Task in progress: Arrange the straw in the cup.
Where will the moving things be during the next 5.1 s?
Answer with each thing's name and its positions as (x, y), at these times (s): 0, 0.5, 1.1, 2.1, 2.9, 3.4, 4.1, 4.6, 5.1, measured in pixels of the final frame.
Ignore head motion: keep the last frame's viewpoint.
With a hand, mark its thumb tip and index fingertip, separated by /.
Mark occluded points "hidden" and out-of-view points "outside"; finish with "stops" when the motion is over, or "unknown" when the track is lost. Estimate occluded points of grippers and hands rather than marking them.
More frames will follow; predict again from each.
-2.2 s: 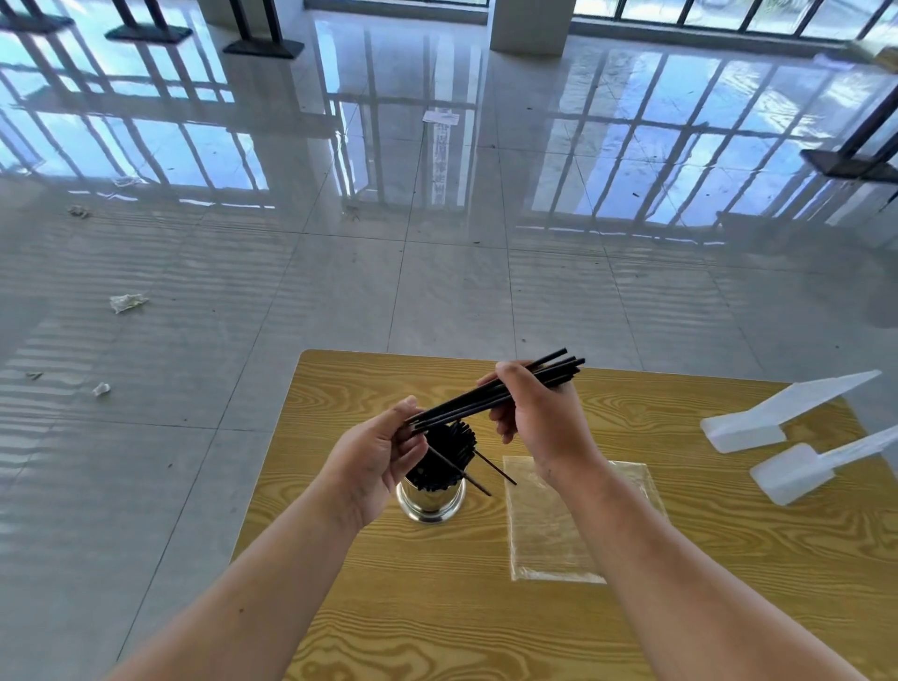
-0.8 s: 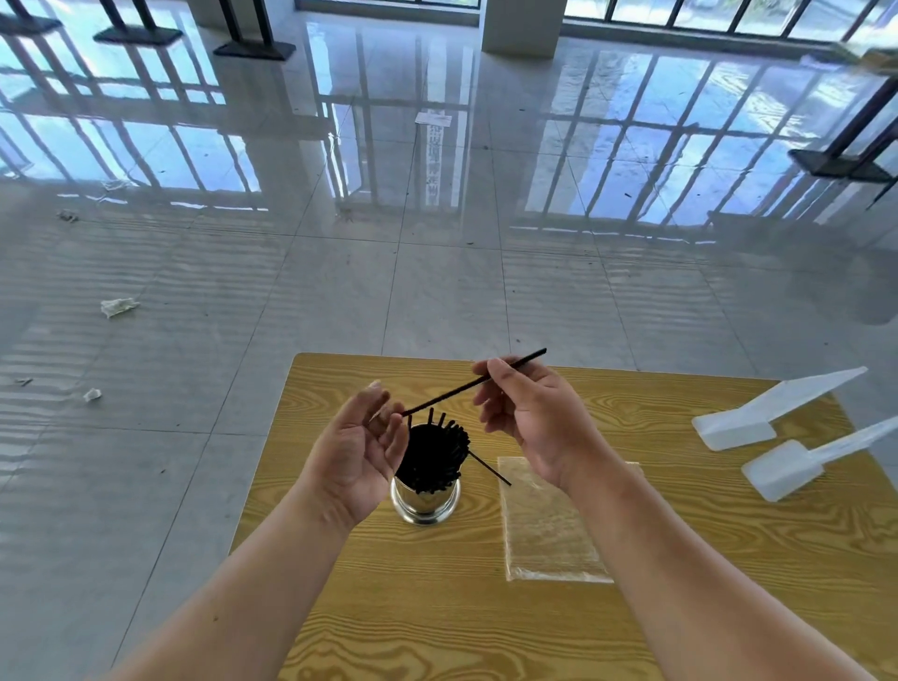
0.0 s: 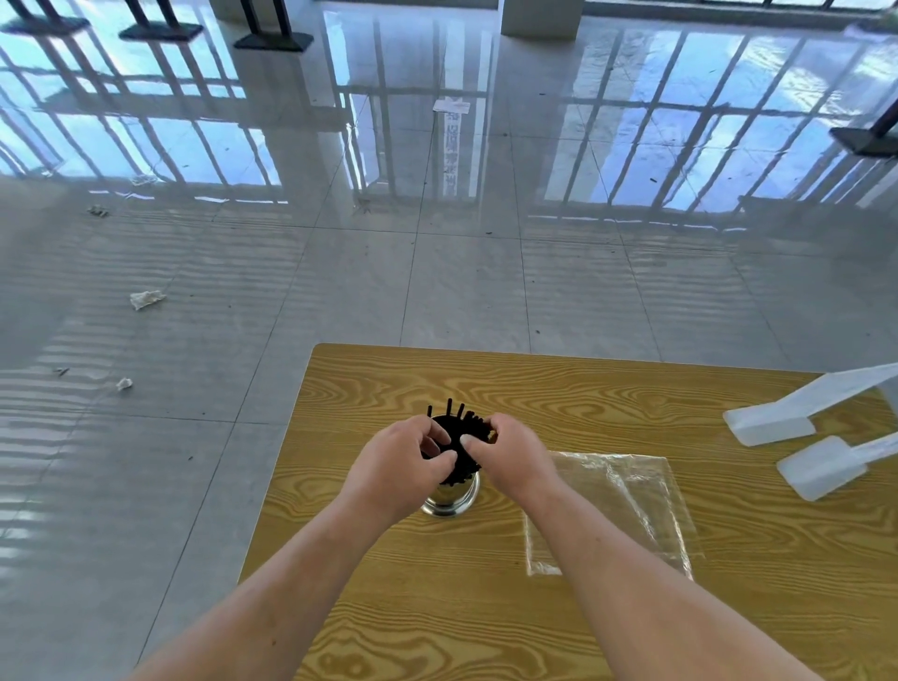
bunch of black straws: hidden (480, 433) (538, 395) (451, 388) hidden hidden hidden hidden hidden
single black straw: (502, 452) (502, 452) (502, 452) (502, 452) (502, 452) (499, 440) (567, 383) (595, 303) (511, 391)
single black straw: hidden hidden (566, 443) (542, 527) (542, 527) (537, 527) (579, 488) (553, 389) (421, 366)
left hand: (453, 452)/(448, 446) (456, 446)/(449, 453) (532, 413)/(548, 472) (468, 359)/(445, 397) (549, 515)/(537, 511) (521, 524)/(513, 518) (556, 506)/(546, 509) (516, 431)/(514, 431) (434, 395)/(434, 396)
right hand: (464, 434)/(475, 435) (494, 403)/(495, 408) (581, 357)/(583, 365) (507, 414)/(508, 404) (540, 467)/(536, 468) (531, 472)/(534, 476) (603, 439)/(608, 439) (637, 375)/(646, 375) (568, 354)/(569, 358)

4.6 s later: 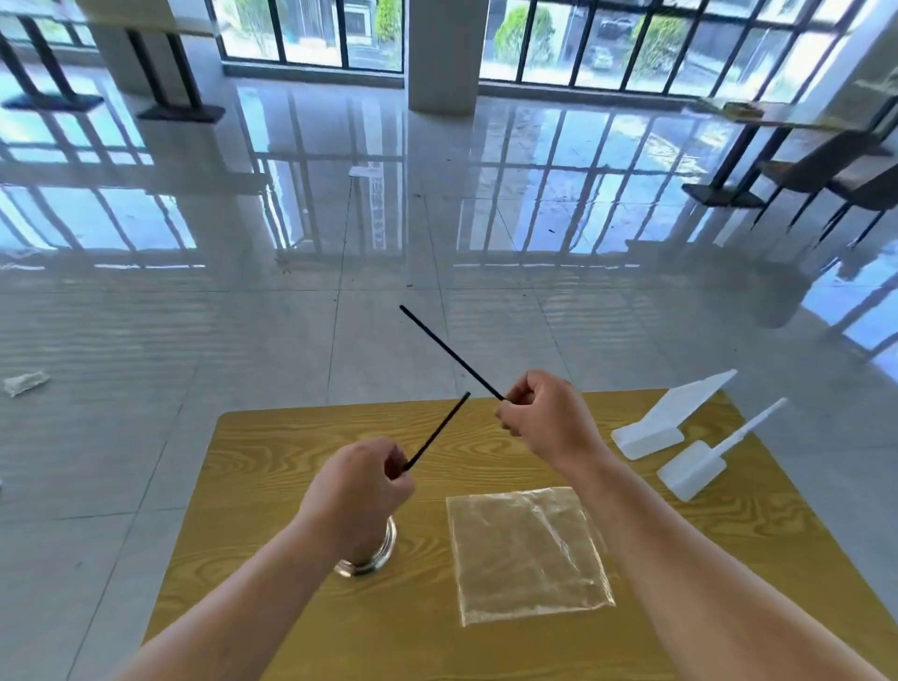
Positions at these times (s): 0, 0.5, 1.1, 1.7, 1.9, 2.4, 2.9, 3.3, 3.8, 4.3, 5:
single black straw: (452, 352) (376, 439) hidden hidden hidden hidden hidden hidden hidden hidden hidden
single black straw: (436, 431) (307, 425) hidden hidden hidden hidden hidden hidden hidden hidden hidden
small bunch of black straws: hidden hidden hidden (323, 496) (308, 476) (359, 419) (361, 469) hidden hidden hidden hidden
small bunch of black straws: hidden hidden hidden hidden hidden hidden hidden hidden (325, 489) (294, 399) (356, 463)
left hand: (406, 475)/(403, 475) (322, 452)/(321, 452) (341, 555)/(331, 506) (328, 493)/(328, 496) (313, 464)/(305, 469) (275, 409)/(286, 413) (315, 508)/(310, 517) (355, 542)/(355, 510) (331, 483)/(335, 477) (231, 393)/(234, 392) (309, 491)/(297, 484)
right hand: (505, 410)/(510, 409) (436, 399)/(435, 402) (387, 503)/(382, 505) (371, 510)/(366, 521) (371, 492)/(366, 505) (347, 448)/(340, 453) (356, 441)/(369, 477) (368, 476)/(380, 458) (378, 482)/(380, 475) (389, 472)/(374, 478) (339, 445)/(349, 476)

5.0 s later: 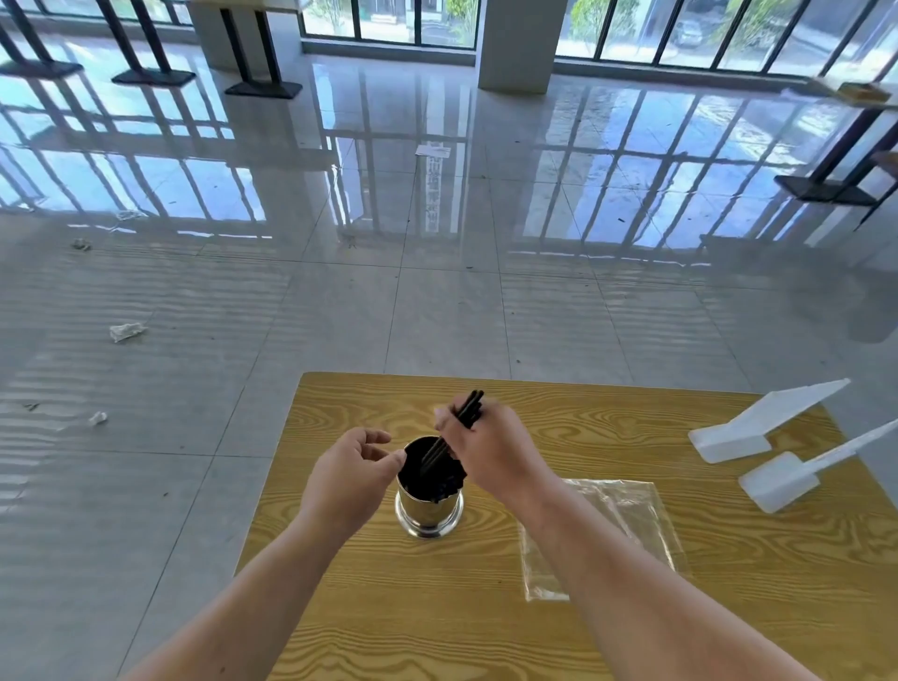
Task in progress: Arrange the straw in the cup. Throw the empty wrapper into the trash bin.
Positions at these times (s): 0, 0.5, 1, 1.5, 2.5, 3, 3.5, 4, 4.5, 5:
clear plastic wrapper: (600, 538) (600, 538) (600, 538) (595, 534) (620, 523) (634, 553) (715, 565) outside outside outside
left hand: (402, 450)/(390, 442) (463, 448)/(445, 411) (591, 510)/(581, 455) (589, 560)/(564, 490) (628, 541)/(623, 542) (599, 526)/(586, 460) (704, 598)/(686, 596) outside/(860, 637) outside outside
right hand: (437, 409)/(444, 440) (469, 436)/(477, 415) (615, 498)/(633, 468) (618, 548)/(634, 509) (638, 513)/(620, 519) (640, 538)/(632, 525) (750, 543)/(694, 522) (848, 658)/(794, 617) outside outside

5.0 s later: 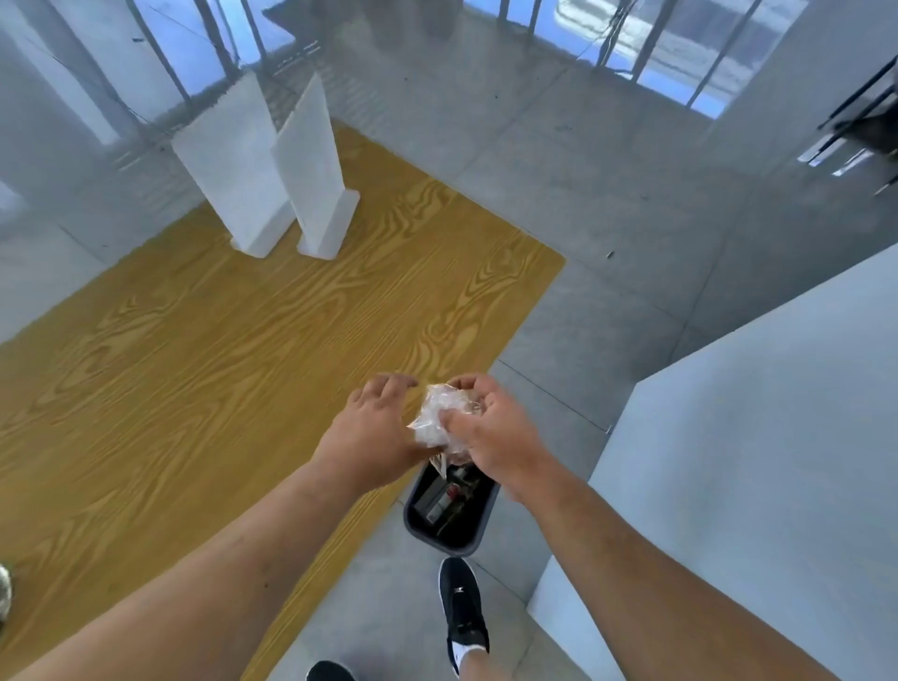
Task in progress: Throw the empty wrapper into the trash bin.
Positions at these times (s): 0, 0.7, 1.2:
clear plastic wrapper: (442, 418) (476, 446) (457, 473)
left hand: (451, 442)/(414, 377) (464, 391)/(447, 342) (463, 397)/(447, 346)
right hand: (443, 415)/(445, 392) (479, 446)/(481, 431) (457, 480)/(462, 461)

